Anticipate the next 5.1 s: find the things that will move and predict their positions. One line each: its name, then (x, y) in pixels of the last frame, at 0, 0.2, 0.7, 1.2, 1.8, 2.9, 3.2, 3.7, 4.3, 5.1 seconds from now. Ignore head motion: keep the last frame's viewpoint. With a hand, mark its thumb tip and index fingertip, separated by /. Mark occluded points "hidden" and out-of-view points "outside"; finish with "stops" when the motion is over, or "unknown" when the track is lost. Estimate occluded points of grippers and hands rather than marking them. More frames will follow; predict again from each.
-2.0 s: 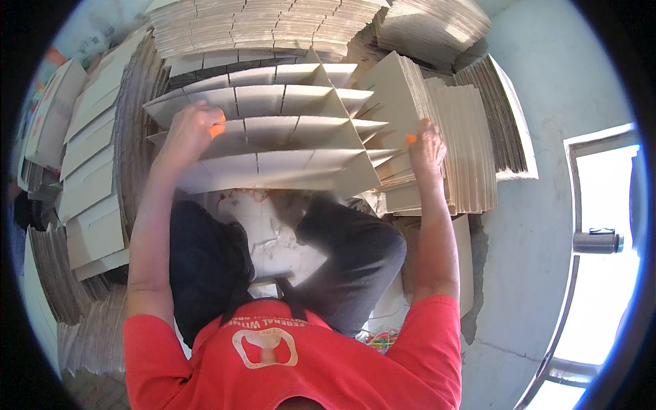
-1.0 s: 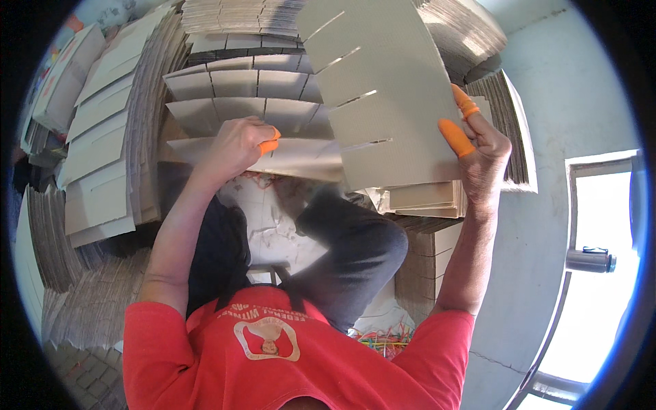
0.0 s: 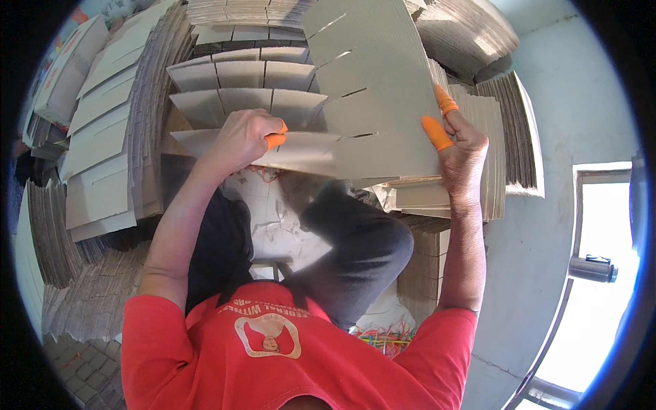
cardboard divider grid: (272, 107) (282, 115) (273, 116) (272, 109) (271, 108) (280, 113) (279, 106) (280, 109) (281, 111) (286, 112)
slotted cardboard sheet: (374, 90) (379, 91) (375, 101) (366, 94) (356, 91) (340, 98) (339, 99) (331, 100) (321, 107) (319, 111)
left hand: (281, 139)/(280, 130) (284, 105)/(281, 95) (276, 87)/(266, 83) (282, 72)/(281, 66) (277, 53)/(276, 54) (305, 101)/(301, 85) (298, 148)/(297, 144) (283, 106)/(281, 106) (272, 78)/(268, 77) (280, 127)/(277, 112)
right hand: (427, 121)/(439, 90) (428, 124)/(442, 91) (437, 134)/(444, 106) (424, 139)/(429, 132) (415, 128)/(420, 95) (371, 141)/(367, 87) (368, 140)/(365, 85) (366, 147)/(363, 107) (354, 159)/(353, 117) (341, 127)/(338, 116)

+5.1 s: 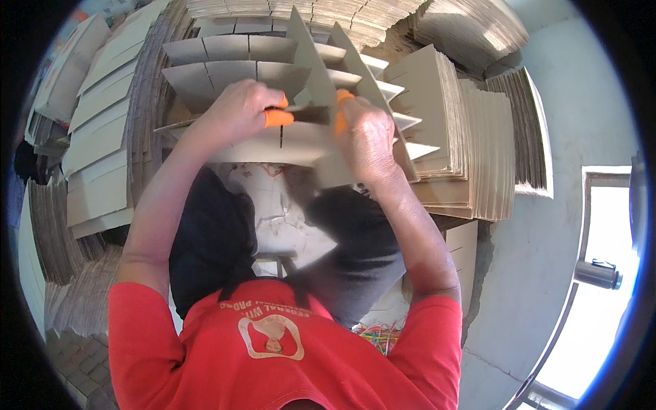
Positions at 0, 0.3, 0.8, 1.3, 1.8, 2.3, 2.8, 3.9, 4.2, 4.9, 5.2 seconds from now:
cardboard divider grid: (287, 105) (279, 100) (278, 102) (296, 105) (296, 105) (260, 98) (241, 101) (274, 103) (280, 104) (282, 104) (264, 103)
slotted cardboard sheet: (422, 105) (422, 105) (422, 105) (422, 105) (440, 103) (330, 65) (212, 82) (249, 101) (256, 104) stops
slotted cardboard sheet: hidden hidden hidden hidden hidden hidden hidden (415, 109) (419, 104) (469, 77) (374, 39)
left hand: (282, 119)/(278, 104) (275, 48)/(273, 42) (262, 37)/(270, 30) (347, 73)/(364, 45) (287, 55)/(291, 30) (237, 138)/(241, 118) (236, 133)/(243, 127) (255, 126)/(254, 123) (244, 136)/(249, 107) (211, 127)/(210, 107) (211, 127)/(210, 118)
right hand: (345, 119)/(342, 108) (341, 115)/(337, 108) (366, 90)/(362, 78) (412, 97)/(411, 83) (457, 126)/(472, 120) (445, 114)/(478, 70) (350, 96)/(358, 39) (294, 143)/(287, 105) (442, 118)/(456, 106) (489, 124)/(497, 126) (463, 90)/(495, 61)

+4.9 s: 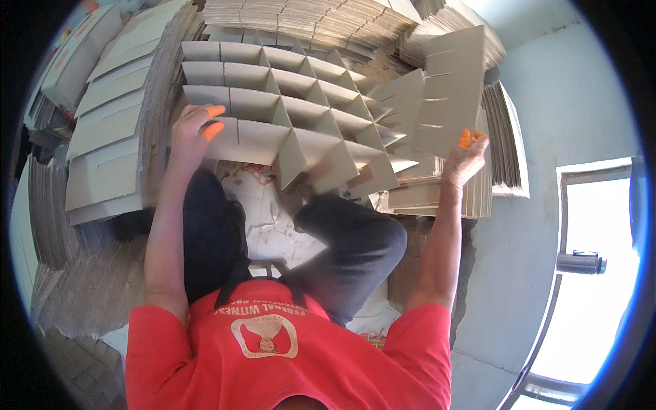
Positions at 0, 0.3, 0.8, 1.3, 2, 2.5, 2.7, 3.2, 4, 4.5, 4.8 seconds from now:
cardboard divider grid: (287, 111) (270, 109) (231, 108) (223, 110) (279, 103) (277, 98) (276, 100) (283, 125) (297, 90) (106, 9) (107, 93)
slotted cardboard sheet: (449, 92) (380, 58) (254, 59) (240, 76) (228, 85) (235, 88) (229, 93) hidden hidden hidden hidden
slotted cardboard sheet: (402, 108) (402, 108) (402, 108) (402, 108) (402, 108) (402, 108) (402, 108) (402, 108) (402, 108) (400, 121) (402, 122)
left hand: (220, 127)/(221, 107) (220, 127)/(220, 118) (224, 126)/(222, 119) (226, 125)/(223, 116) (228, 122)/(227, 115) (228, 121)/(228, 112) (228, 117)/(230, 103) (254, 111)/(286, 78) (302, 75)/(306, 72) outside (164, 26)/(162, 25)
right hand: (466, 133)/(474, 134) (444, 98)/(468, 76) (312, 82)/(322, 42) (288, 89)/(294, 51) (256, 104)/(252, 73) (259, 120)/(250, 93) (260, 132)/(259, 111) (343, 165)/(353, 148) (403, 160)/(408, 148) (408, 126)/(427, 111) (410, 132)/(430, 123)

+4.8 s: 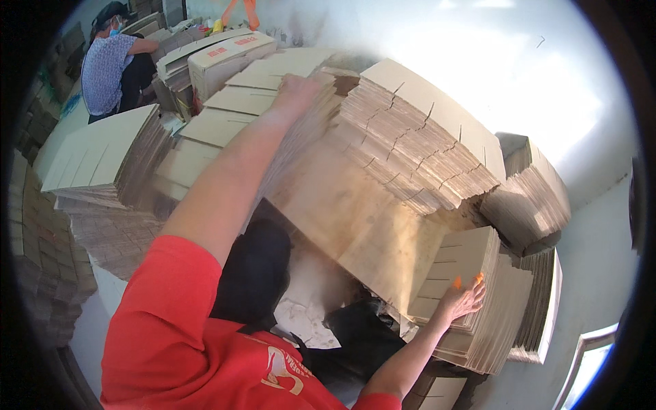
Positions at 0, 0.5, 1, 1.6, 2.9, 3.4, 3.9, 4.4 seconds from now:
slotted cardboard sheet: (458, 269) (454, 268) (457, 269) (485, 250) (399, 218) (389, 201) (469, 219) (490, 237)
left hand: (307, 95)/(306, 93) (361, 178)/(352, 155) (294, 270)/(300, 246) (299, 265)/(302, 249) (310, 262)/(317, 245) (340, 238)/(343, 241) (410, 203)/(406, 199) (462, 148)/(466, 136)
right hand: (461, 279)/(481, 276) (470, 283)/(486, 278) (473, 287)/(487, 279) (492, 282)/(503, 280) (432, 256)/(438, 251) (426, 243)/(426, 239) (464, 264)/(462, 265) (475, 279)/(478, 266)

